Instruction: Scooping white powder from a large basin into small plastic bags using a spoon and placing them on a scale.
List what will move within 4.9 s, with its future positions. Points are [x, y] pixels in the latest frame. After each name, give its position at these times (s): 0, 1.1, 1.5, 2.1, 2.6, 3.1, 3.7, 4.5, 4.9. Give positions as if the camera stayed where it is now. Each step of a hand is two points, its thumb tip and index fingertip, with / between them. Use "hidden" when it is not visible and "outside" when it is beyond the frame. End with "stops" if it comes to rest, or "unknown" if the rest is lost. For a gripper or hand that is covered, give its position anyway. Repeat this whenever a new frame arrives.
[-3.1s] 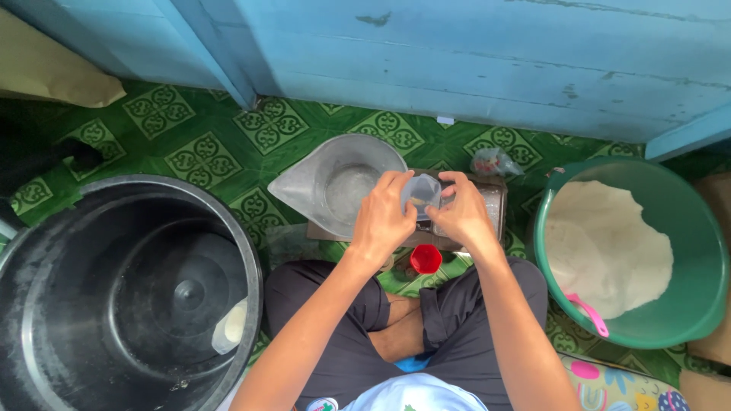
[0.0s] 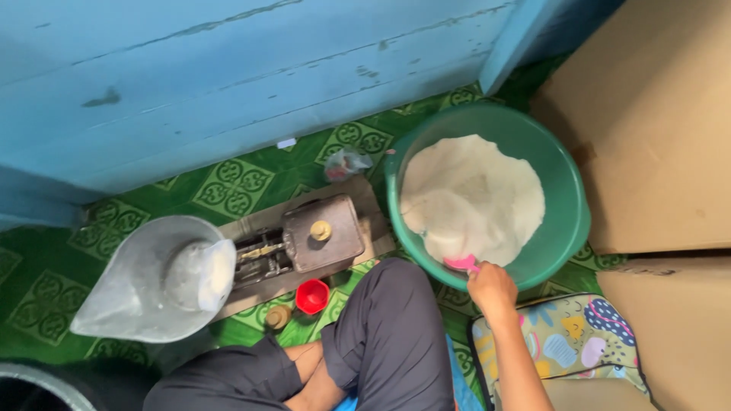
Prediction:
pink plastic spoon: [467, 265] [500, 245] [497, 239] [469, 236] [300, 290] [190, 289] [154, 292] [131, 295] [131, 301]
small clear plastic bag: [215, 275] [215, 275] [215, 275] [215, 275] [222, 258] [234, 248] [217, 262] [225, 263] [225, 263]
right hand: [471, 272]/[478, 272] [496, 274]/[503, 259] [500, 270]/[507, 256] [501, 264]/[504, 240] [370, 289]/[365, 262] [275, 273]/[273, 255] [238, 272]/[242, 251] [202, 271]/[210, 252] [198, 273]/[208, 256]

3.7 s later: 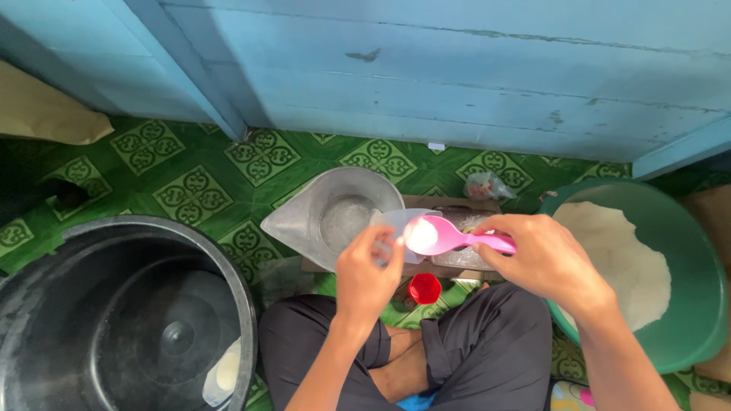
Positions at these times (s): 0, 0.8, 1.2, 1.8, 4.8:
pink plastic spoon: [457, 239] [413, 228] [405, 230] [414, 234] [627, 308]
left hand: [399, 246]/[392, 233] [346, 405]/[306, 381] stops
right hand: [486, 251]/[484, 235] [432, 235]/[436, 222] [425, 235]/[427, 224] [433, 239]/[436, 229] [627, 345]/[630, 325]

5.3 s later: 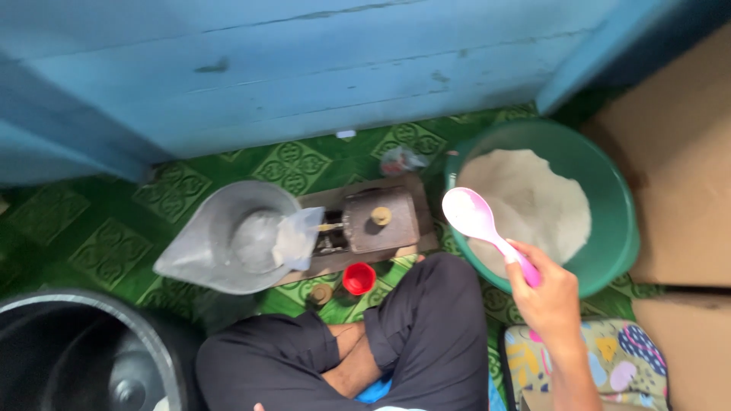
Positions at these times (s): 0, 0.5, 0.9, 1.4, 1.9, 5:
pink plastic spoon: [489, 234] [376, 253] [331, 253] [286, 248] [290, 243] [513, 247]
right hand: [511, 265]/[510, 242] [411, 269]/[402, 247] [360, 260]/[354, 248] [302, 250]/[309, 240] [303, 246]/[311, 233] [524, 277]/[519, 270]

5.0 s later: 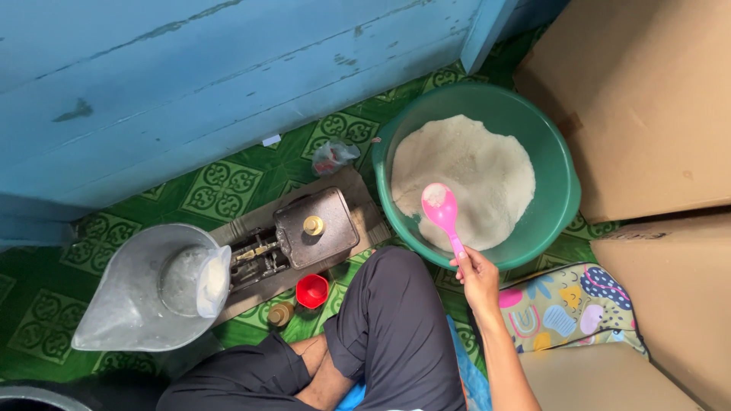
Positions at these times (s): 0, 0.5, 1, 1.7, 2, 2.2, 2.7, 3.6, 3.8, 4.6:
pink plastic spoon: [448, 225] [447, 225] [436, 224] [282, 282] [239, 293] [227, 287] [206, 281] [189, 287] [192, 288] [181, 297]
small clear plastic bag: [212, 281] [212, 281] [212, 281] [217, 260] [215, 265] [207, 268] [192, 274] [191, 286] [189, 287] [147, 315]
right hand: [462, 255]/[458, 247] [463, 254]/[458, 246] [462, 252]/[467, 238] [319, 295]/[316, 268] [268, 296]/[268, 278] [255, 292]/[259, 271] [221, 286]/[235, 264] [214, 296]/[213, 276] [218, 299]/[210, 284] [220, 303]/[207, 294]

